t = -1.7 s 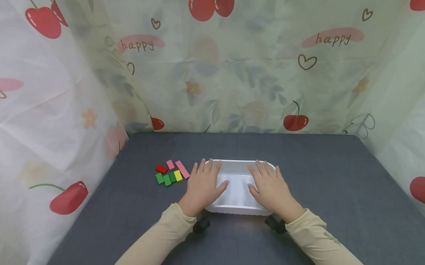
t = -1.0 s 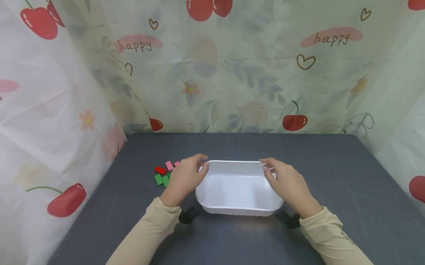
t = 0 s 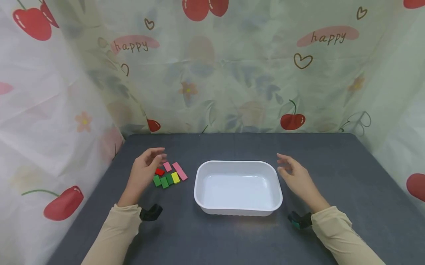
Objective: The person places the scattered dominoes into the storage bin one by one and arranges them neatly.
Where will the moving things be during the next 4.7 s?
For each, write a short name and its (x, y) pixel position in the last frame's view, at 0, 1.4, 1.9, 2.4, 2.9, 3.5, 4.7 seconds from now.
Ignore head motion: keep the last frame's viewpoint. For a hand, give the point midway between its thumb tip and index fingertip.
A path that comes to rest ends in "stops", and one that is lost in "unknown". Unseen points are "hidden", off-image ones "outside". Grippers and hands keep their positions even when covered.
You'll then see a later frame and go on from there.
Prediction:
left hand: (166, 152) (156, 172) (158, 177) (159, 179) (159, 180) (159, 180) (159, 171)
right hand: (276, 160) (271, 171) stops

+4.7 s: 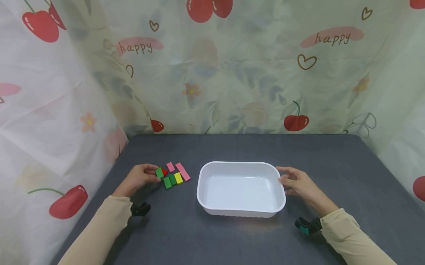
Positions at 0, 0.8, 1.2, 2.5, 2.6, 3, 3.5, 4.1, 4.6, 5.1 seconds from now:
light green domino: (159, 173) (194, 163) (216, 171) (234, 187) stops
left hand: (162, 172) (195, 163) (216, 171) (233, 187) (233, 188) (231, 189) (231, 190) (231, 189) (230, 185) (230, 191)

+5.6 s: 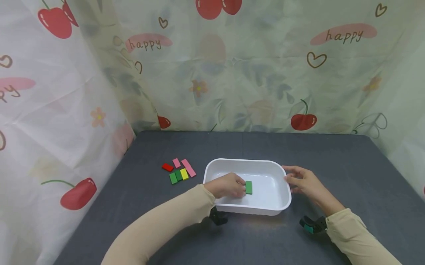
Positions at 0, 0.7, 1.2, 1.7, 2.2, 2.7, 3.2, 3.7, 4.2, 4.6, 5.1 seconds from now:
light green domino: (249, 187) (261, 187) (270, 188) stops
left hand: (244, 188) (256, 188) (263, 189) (264, 189) (258, 168) (217, 147) (181, 159) (173, 166) (175, 176) stops

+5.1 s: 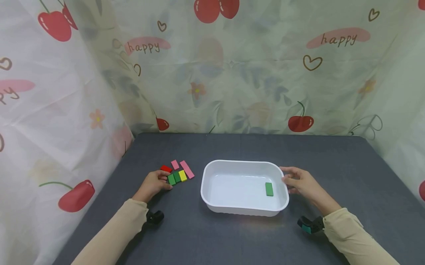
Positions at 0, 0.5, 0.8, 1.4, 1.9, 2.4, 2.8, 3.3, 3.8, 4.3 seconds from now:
light green domino: (171, 180) (170, 178) (170, 177) (178, 163) (199, 159) (217, 165) (228, 173) (235, 181) (237, 182) (235, 185)
left hand: (172, 179) (172, 178) (172, 176) (181, 162) (200, 160) (216, 165) (227, 172) (234, 180) (236, 182) (234, 184)

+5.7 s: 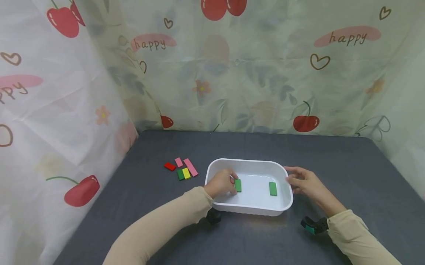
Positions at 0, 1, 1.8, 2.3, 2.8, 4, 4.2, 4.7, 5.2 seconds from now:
light green domino: (238, 185) (238, 186) (238, 186) (247, 187) (256, 188) (267, 189) stops
left hand: (236, 185) (236, 185) (234, 185) (242, 187) (250, 187) (261, 189) (261, 189) (255, 175) (221, 150)

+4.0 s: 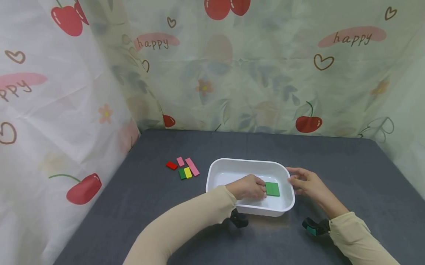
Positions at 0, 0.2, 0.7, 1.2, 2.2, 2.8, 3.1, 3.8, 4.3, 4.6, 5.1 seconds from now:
dark green domino: (182, 174) (182, 174) (182, 174) (182, 174) (182, 174) (182, 174) (182, 174) (182, 173) (182, 173) (180, 171) (185, 163)
left hand: (263, 189) (263, 189) (257, 176) (223, 150) (179, 165) (182, 171) (182, 172) (183, 173) (182, 173) (181, 170) (186, 163)

